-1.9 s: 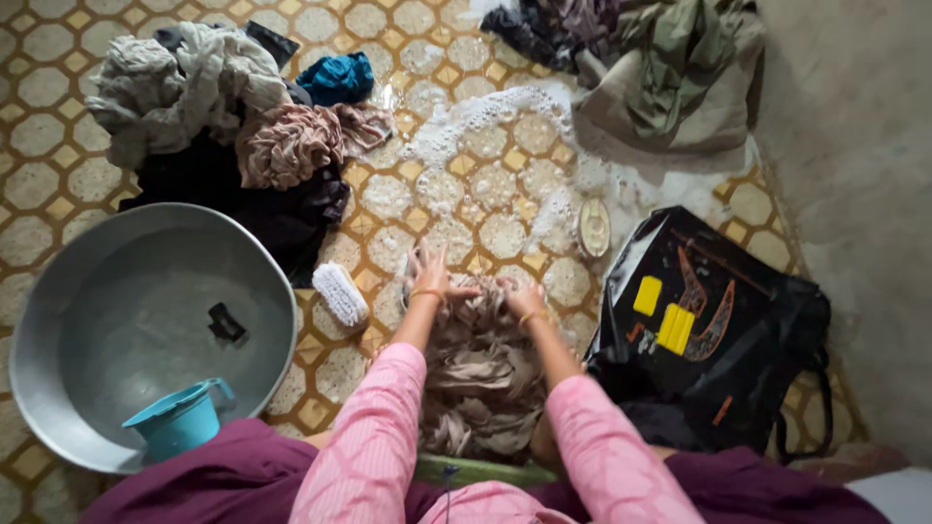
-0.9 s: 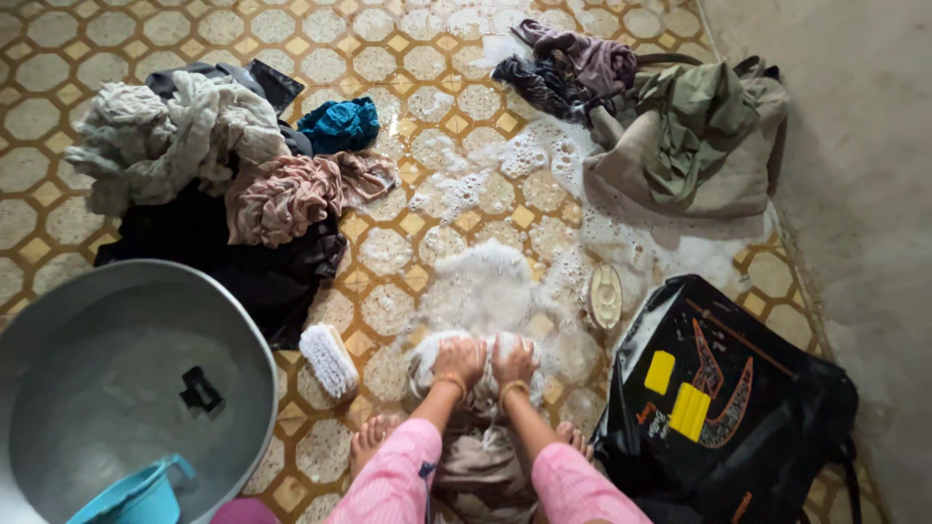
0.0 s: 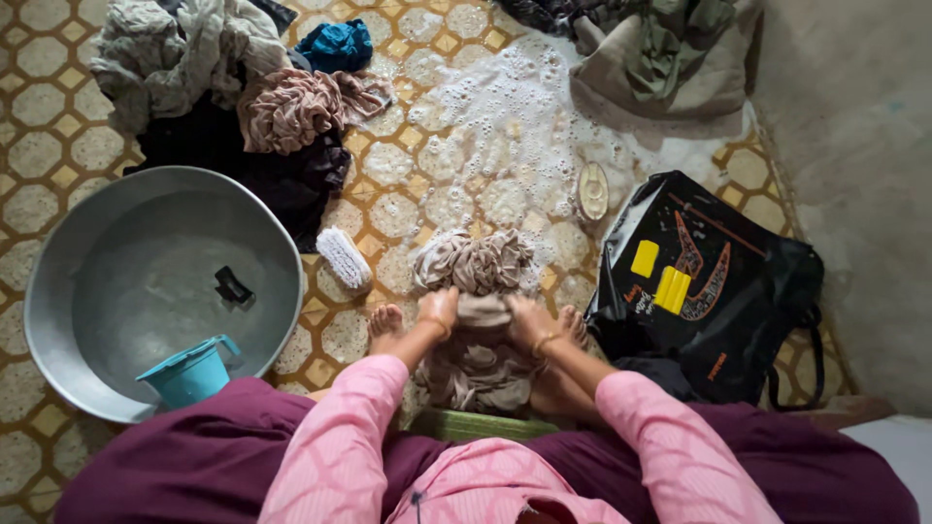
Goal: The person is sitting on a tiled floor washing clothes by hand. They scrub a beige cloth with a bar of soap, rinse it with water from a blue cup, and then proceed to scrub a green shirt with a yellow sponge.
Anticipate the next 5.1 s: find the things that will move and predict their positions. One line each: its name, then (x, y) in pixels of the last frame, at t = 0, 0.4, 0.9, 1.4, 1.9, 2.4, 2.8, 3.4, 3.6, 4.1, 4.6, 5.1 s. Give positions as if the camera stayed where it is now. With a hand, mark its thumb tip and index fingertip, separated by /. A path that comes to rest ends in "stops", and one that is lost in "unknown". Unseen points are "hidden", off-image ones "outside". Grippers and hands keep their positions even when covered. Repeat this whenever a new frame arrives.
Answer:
beige cloth: (478, 313) (492, 208) (481, 245) (499, 160) (486, 184) (486, 190) (489, 177) (483, 228) (485, 229) (495, 270) (495, 218) (375, 47)
left hand: (453, 309)/(453, 299) (448, 169)/(453, 141) (451, 308)/(460, 300) (483, 135)/(474, 121) (483, 208)/(478, 182) (475, 141)/(473, 152) (482, 125)/(474, 112) (487, 211)/(476, 196) (486, 205)/(474, 177) (463, 281)/(482, 249) (469, 215)/(477, 194) (317, 16)/(309, 8)
right hand: (517, 320)/(508, 299) (538, 181)/(536, 145) (506, 348)/(508, 346) (534, 127)/(532, 116) (490, 198)/(494, 188) (504, 136)/(507, 144) (496, 121)/(507, 108) (492, 215)/(503, 210) (491, 198)/(506, 174) (526, 297)/(512, 261) (534, 213)/(523, 181) (373, 85)/(391, 25)

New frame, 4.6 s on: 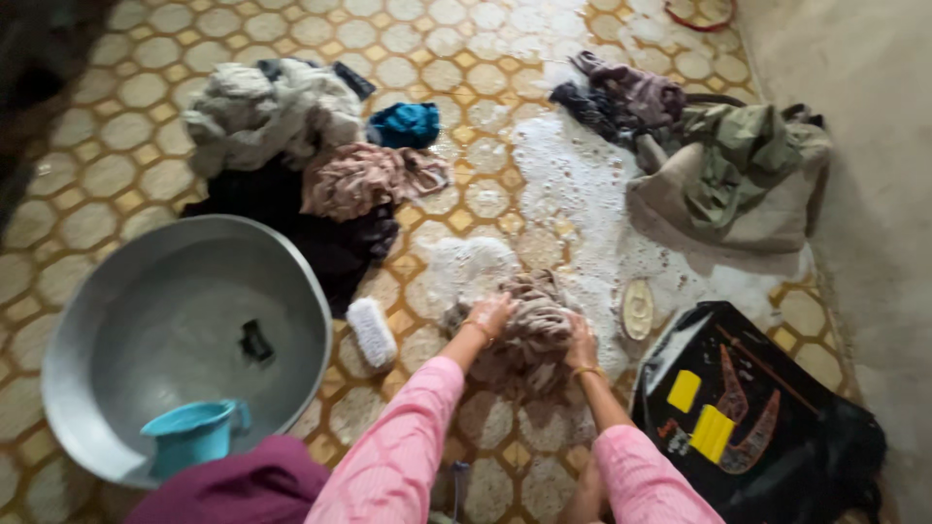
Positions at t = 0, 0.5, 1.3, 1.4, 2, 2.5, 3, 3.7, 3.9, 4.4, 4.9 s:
beige cloth: (530, 327) (444, 168) (322, 180) stops
olive green shirt: (743, 163) (743, 163) (743, 163) (743, 163) (743, 163) (743, 163) (740, 151) (544, 295) (534, 337) (530, 358) (523, 380)
left hand: (505, 325)/(516, 305) (402, 146)/(395, 139) (355, 270)/(375, 281) (405, 261)/(426, 279) (479, 335)/(468, 308) (500, 338)/(491, 307) (507, 333)/(496, 304) (506, 357)/(502, 329) (507, 424)/(509, 410) (512, 371)/(518, 357) (516, 347)/(522, 335)
right hand: (572, 334)/(565, 302) (440, 211)/(467, 168) (486, 293)/(489, 292) (493, 270)/(485, 277) (500, 457)/(471, 436) (523, 343)/(521, 316) (688, 193)/(697, 192) (511, 375)/(515, 375) (570, 343)/(574, 338) (554, 353)/(559, 341) (536, 362)/(540, 356)

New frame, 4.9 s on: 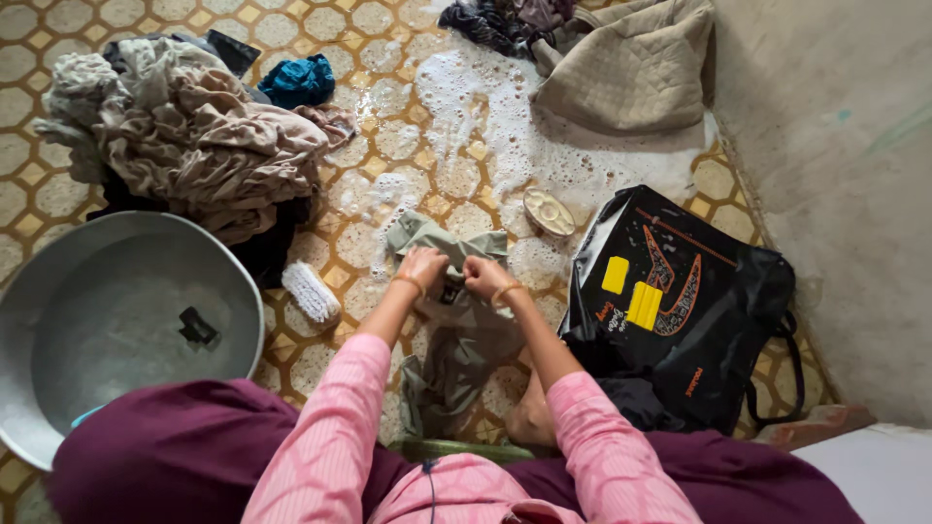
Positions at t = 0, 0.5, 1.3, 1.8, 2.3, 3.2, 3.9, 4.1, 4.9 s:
olive green shirt: (454, 298) (452, 237) (401, 179) (414, 191) (419, 192) (420, 197) (420, 190) (426, 189) (414, 199)
left hand: (443, 270)/(447, 258) (418, 142)/(426, 123) (413, 302)/(411, 300) (417, 272)/(420, 268) (416, 280)/(417, 279) (435, 312)/(433, 269) (443, 318)/(430, 270) (442, 319)/(434, 270) (461, 297)/(445, 267)
right hand: (469, 282)/(471, 276) (493, 196)/(493, 176) (499, 272)/(499, 270) (480, 283)/(485, 270) (494, 279)/(501, 270) (427, 299)/(459, 274) (476, 275)/(503, 252) (443, 287)/(466, 260) (478, 258)/(489, 249)

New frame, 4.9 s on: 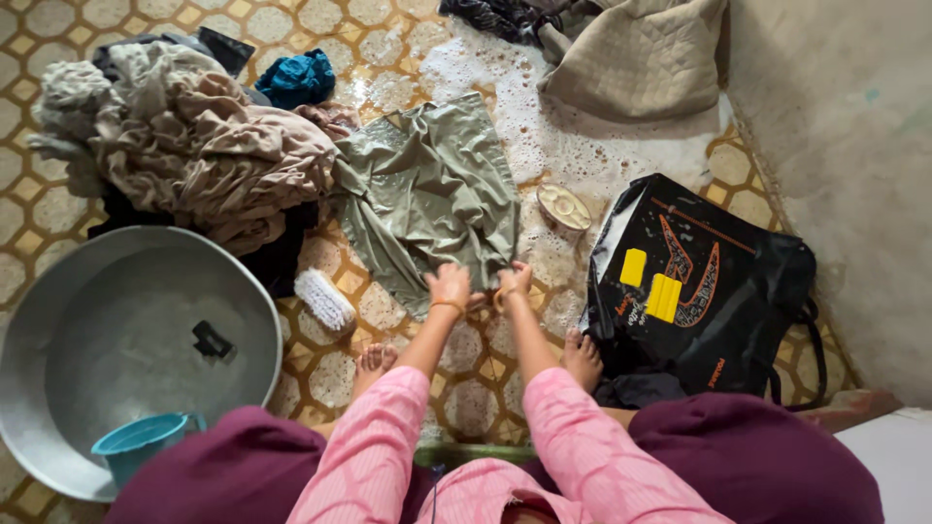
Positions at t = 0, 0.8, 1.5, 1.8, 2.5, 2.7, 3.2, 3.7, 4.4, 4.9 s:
olive green shirt: (433, 204) (477, 181) (467, 131) (447, 63) (441, 145) (447, 139) (443, 143) (444, 175) (465, 184) (458, 185)
oval cream scrub brush: (564, 207) (564, 207) (564, 207) (564, 207) (552, 205) (553, 201) (592, 203) stops
left hand: (481, 302)/(464, 271) (422, 79)/(432, 89) (358, 24)/(342, 23) (372, 65)/(339, 46) (439, 271)/(439, 259) (440, 261)/(445, 237) (442, 246)/(442, 244) (466, 270)/(449, 254) (448, 239)/(446, 230) (456, 251)/(446, 235)
right hand: (499, 261)/(510, 251) (551, 166)/(540, 159) unknown

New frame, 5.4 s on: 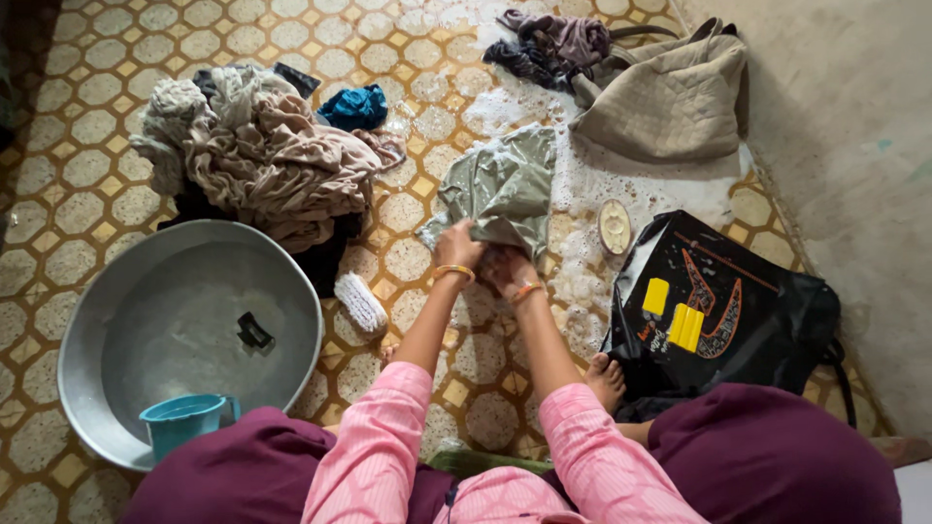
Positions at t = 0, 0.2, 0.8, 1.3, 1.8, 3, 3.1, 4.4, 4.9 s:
olive green shirt: (498, 192) (492, 204) (485, 222) (486, 209) (479, 214) (513, 254) (510, 253) (500, 257) (475, 103)
left hand: (481, 235)/(475, 229) (433, 234)/(424, 230) (446, 262)/(439, 253) (473, 263)/(464, 256) (489, 247)/(478, 230) (562, 297)/(557, 294) (551, 278)/(548, 278) (457, 253)/(464, 244) (378, 23)/(386, 23)
right hand: (505, 240)/(495, 238) (469, 278)/(470, 280) (504, 265)/(504, 276) (519, 272)/(516, 280) (493, 240)/(483, 241) (557, 247)/(546, 243) (540, 248)/(529, 243) (591, 220)/(581, 206) (591, 23)/(582, 18)

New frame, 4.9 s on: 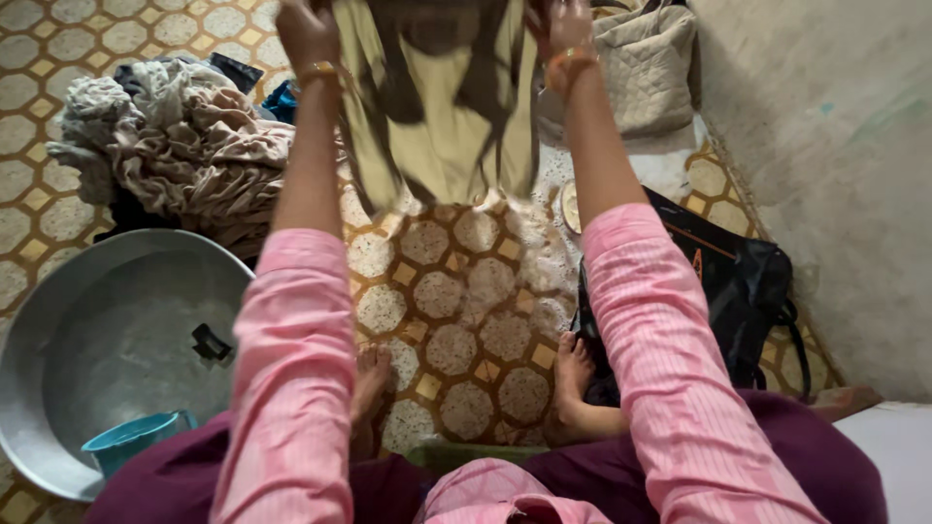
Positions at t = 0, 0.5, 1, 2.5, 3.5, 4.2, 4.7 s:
olive green shirt: (434, 99) (420, 158) (429, 161) (442, 160) (445, 186) (451, 190) (441, 188)
large ridged yellow soap bar: (652, 304) (652, 304) (648, 295) (640, 289) stops
left hand: (323, 18)/(333, 17) (424, 274)/(423, 273) (444, 288)/(443, 272) (450, 288)/(446, 278) (484, 273)/(476, 276) (486, 256)/(478, 238) (398, 257)/(399, 247)
right hand: (546, 11)/(537, 7) (556, 176)/(554, 184) (623, 276)/(631, 271) (497, 236)/(495, 243) (514, 252)/(536, 238) (545, 230)/(546, 230) (628, 283)/(660, 270)

